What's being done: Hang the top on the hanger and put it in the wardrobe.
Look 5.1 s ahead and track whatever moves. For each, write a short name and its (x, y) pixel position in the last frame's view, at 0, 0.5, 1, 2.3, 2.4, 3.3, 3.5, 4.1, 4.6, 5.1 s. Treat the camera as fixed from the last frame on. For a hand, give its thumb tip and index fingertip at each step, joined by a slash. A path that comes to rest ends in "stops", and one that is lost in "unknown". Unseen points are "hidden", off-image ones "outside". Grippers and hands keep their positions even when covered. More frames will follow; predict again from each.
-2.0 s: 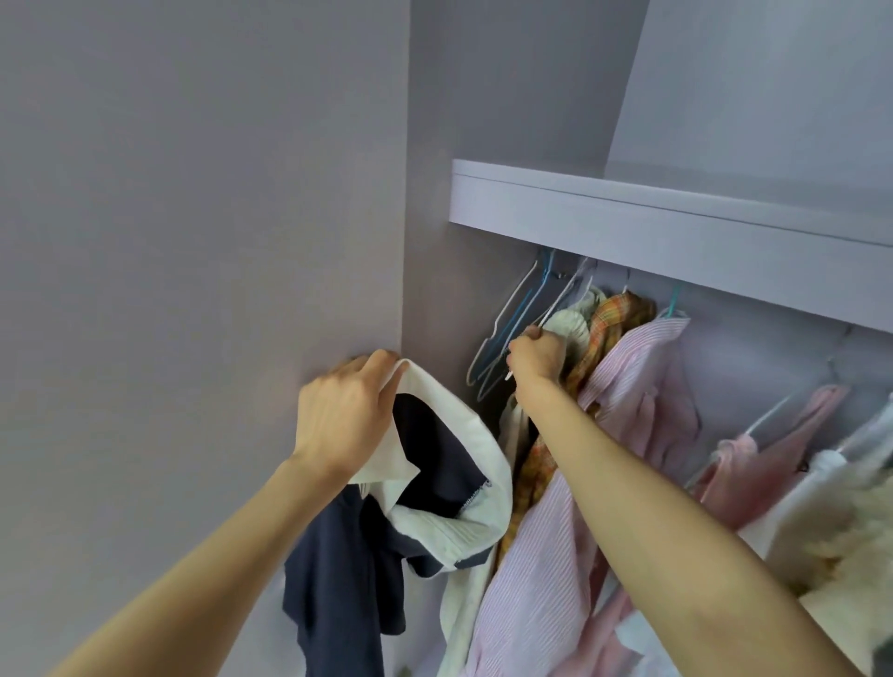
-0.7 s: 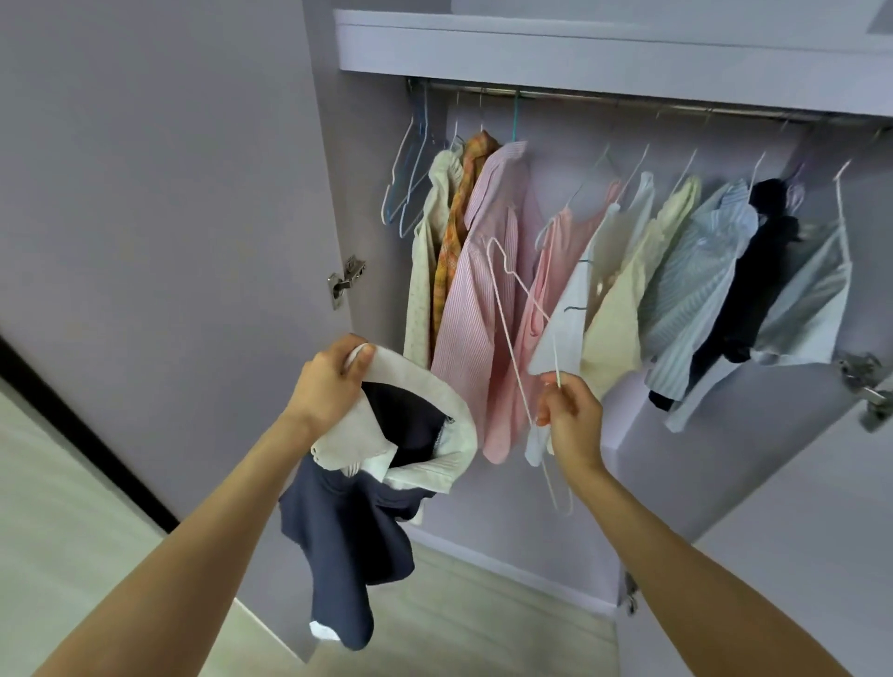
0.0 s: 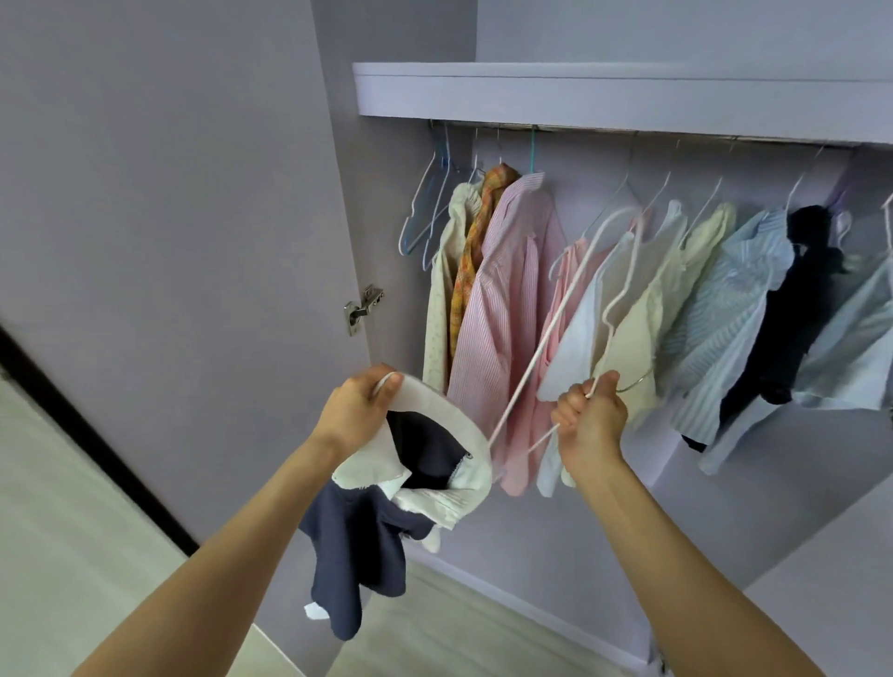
navy top with white collar: (384, 496) (420, 504) (413, 449) (350, 430) (344, 434) (288, 466) (309, 447) (394, 464) (445, 489) (414, 469)
white wire hanger: (572, 363) (436, 419) (428, 391) (388, 357) (360, 356) (271, 254) (328, 348) (381, 373) (430, 368) (408, 357)
left hand: (394, 371)/(400, 384) (394, 341)/(406, 370) (308, 373)/(313, 379) (213, 326)/(227, 336) (228, 343)/(238, 348) (243, 243)/(238, 245) (161, 277)/(164, 273) (295, 363)/(299, 365) (375, 400)/(368, 377) (354, 371)/(361, 379)
right hand: (605, 369)/(595, 396) (518, 357)/(489, 385) (509, 305)/(502, 329) (459, 296)/(443, 289) (460, 291)/(445, 283) (398, 331)/(374, 323) (415, 337)/(405, 328) (411, 284)/(418, 319) (433, 328)/(439, 354) (534, 381)/(526, 347)

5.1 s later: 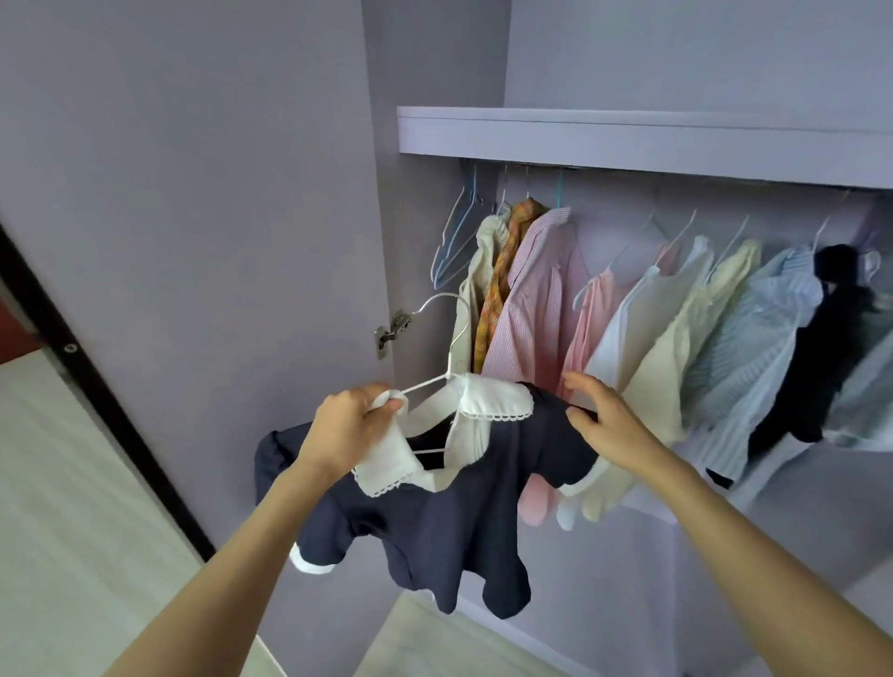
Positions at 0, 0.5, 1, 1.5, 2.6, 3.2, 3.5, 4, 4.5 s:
navy top with white collar: (446, 496) (450, 491) (470, 497) (570, 516) (835, 510) outside outside (797, 364) (788, 366)
white wire hanger: (444, 384) (400, 364) (485, 389) (592, 388) (871, 338) (875, 330) outside (882, 226) (837, 224)
pale yellow garment: (677, 356) (677, 356) (677, 356) (677, 356) (677, 356) (772, 350) (725, 358) (706, 357) (714, 369)
left hand: (391, 395)/(397, 404) (354, 380)/(360, 376) (433, 389)/(441, 389) (437, 406)/(433, 382) (741, 369)/(742, 349) (733, 319)/(722, 315) (690, 307)/(674, 300) (721, 322)/(719, 299) (726, 331)/(724, 300)
right hand: (566, 411)/(558, 377) (655, 438)/(645, 442) (592, 455)/(575, 446) (730, 475)/(707, 475) outside outside outside (846, 330)/(849, 331) (824, 309)/(823, 307)

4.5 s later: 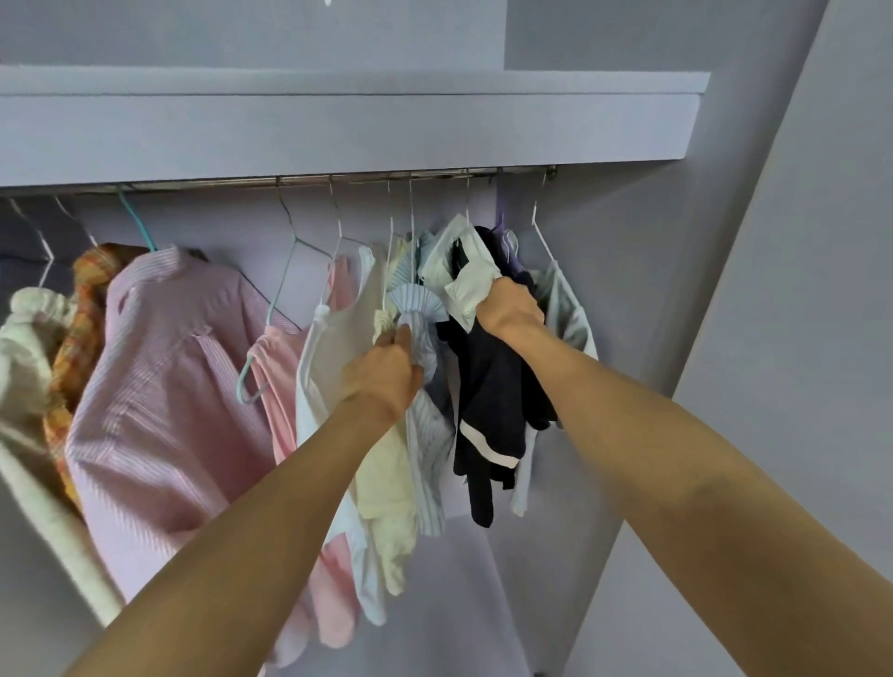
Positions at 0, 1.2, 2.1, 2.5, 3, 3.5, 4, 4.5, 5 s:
pale yellow garment: (384, 468) (389, 385) stops
right hand: (490, 303)/(490, 298) outside unknown

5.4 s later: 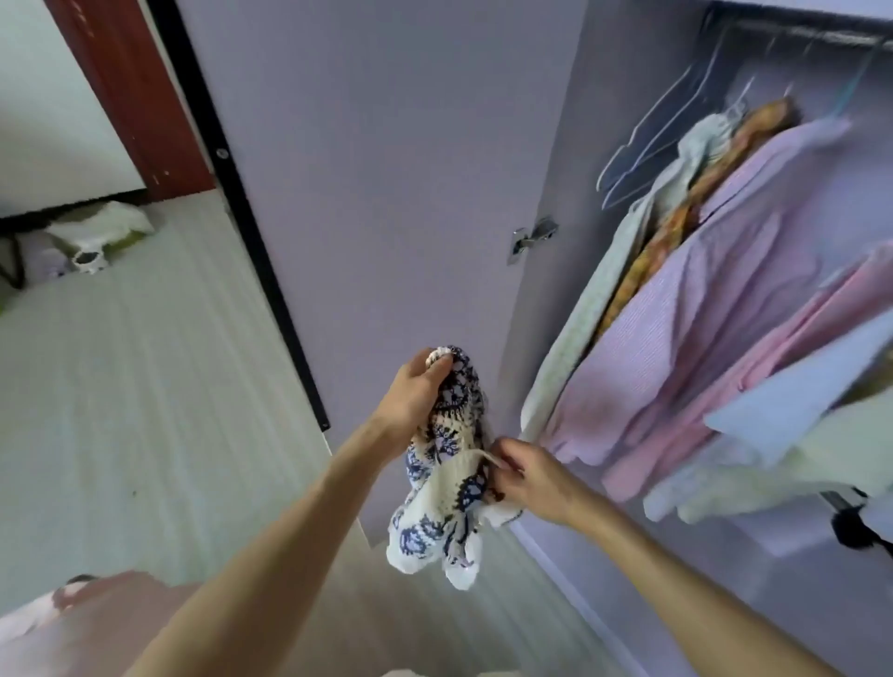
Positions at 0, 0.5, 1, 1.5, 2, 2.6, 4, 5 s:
cream and blue crochet cardigan: (446, 468) (553, 486) (558, 387) (542, 266) (551, 245) (534, 250) (496, 342) (641, 361)
light blue hanger: (670, 140) (670, 140) (670, 140) (670, 140) (661, 132) (694, 96) (695, 342) (739, 317)
left hand: (450, 357)/(458, 364) (554, 389)/(557, 390) (559, 313)/(561, 320) (556, 155)/(565, 155) (548, 191)/(546, 196) (560, 165)/(558, 165) (517, 226)/(534, 229) (674, 247)/(684, 254)
right hand: (484, 467)/(496, 479) (556, 354)/(569, 358) (675, 321)/(679, 321) (653, 168)/(650, 159) (624, 164)/(619, 168) (678, 107)/(670, 111) (775, 348)/(775, 365) (703, 279)/(707, 289)

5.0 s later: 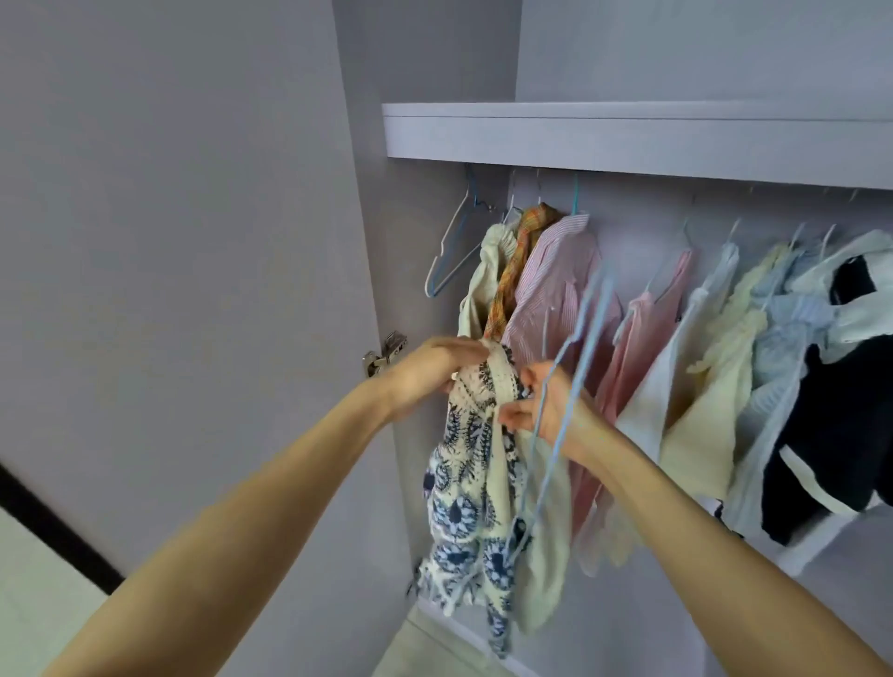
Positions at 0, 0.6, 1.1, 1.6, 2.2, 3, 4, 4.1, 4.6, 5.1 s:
cream and blue crochet cardigan: (481, 489) (482, 481) (455, 461) (439, 477) (436, 483) (454, 483) (453, 489) (465, 489) (547, 546) (608, 568)
light blue hanger: (558, 398) (538, 342) (525, 409) (510, 405) (489, 399) (444, 349) (455, 338) (477, 339) (542, 410) (617, 390)
left hand: (485, 358)/(497, 358) (423, 415)/(422, 418) (359, 362)/(362, 364) (437, 386)/(423, 370) (409, 378)/(394, 383) (401, 362)/(391, 374) (381, 378)/(359, 352) (393, 374)/(384, 362) (480, 440)/(483, 427) (491, 437)/(498, 431)
right hand: (521, 371)/(525, 383) (597, 322)/(598, 334) (528, 355)/(543, 381) (506, 346)/(521, 370) (589, 381)/(576, 369) (569, 349)/(573, 345) (550, 391)/(555, 401) (561, 399)/(567, 416) (600, 469)/(613, 482) (649, 454)/(661, 502)

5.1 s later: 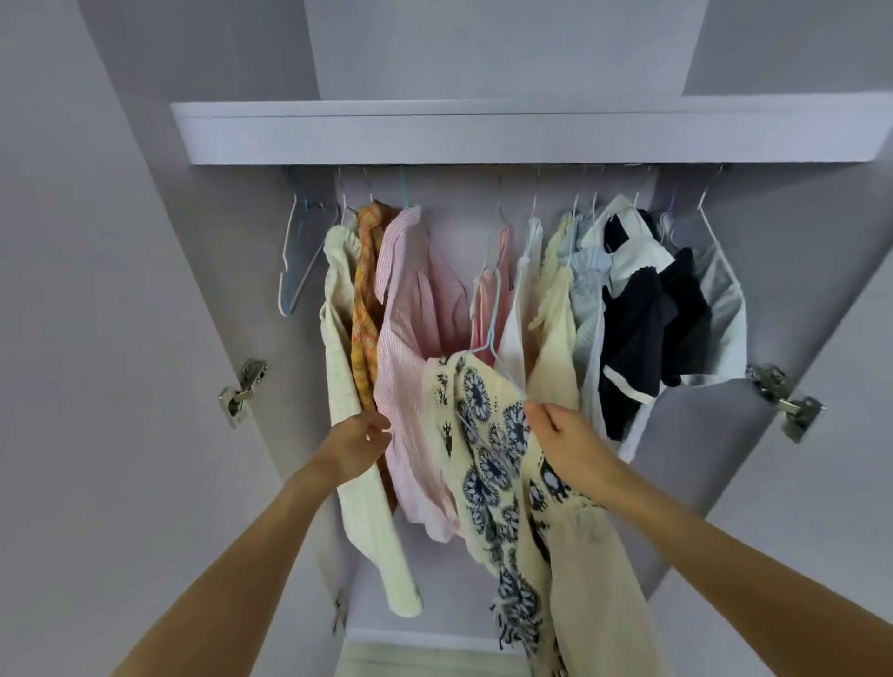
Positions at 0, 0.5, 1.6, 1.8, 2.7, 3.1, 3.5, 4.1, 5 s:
cream and blue crochet cardigan: (516, 503) (443, 438) (408, 359) (400, 364) (388, 368) hidden hidden hidden hidden
light blue hanger: (488, 349) (432, 258) (390, 224) (382, 224) (371, 223) hidden hidden hidden hidden
pink striped shirt: (414, 363) (394, 361) (365, 366) (359, 369) (351, 376) (351, 376) hidden hidden hidden
left hand: (385, 432)/(390, 425) (381, 366)/(381, 352) (344, 297)/(343, 278) (358, 296)/(351, 285) (247, 546)/(249, 527) outside unknown
right hand: (522, 399)/(540, 434) (463, 331)/(460, 359) (397, 252)/(398, 251) (389, 256)/(395, 254) (306, 525)/(285, 545) outside unknown

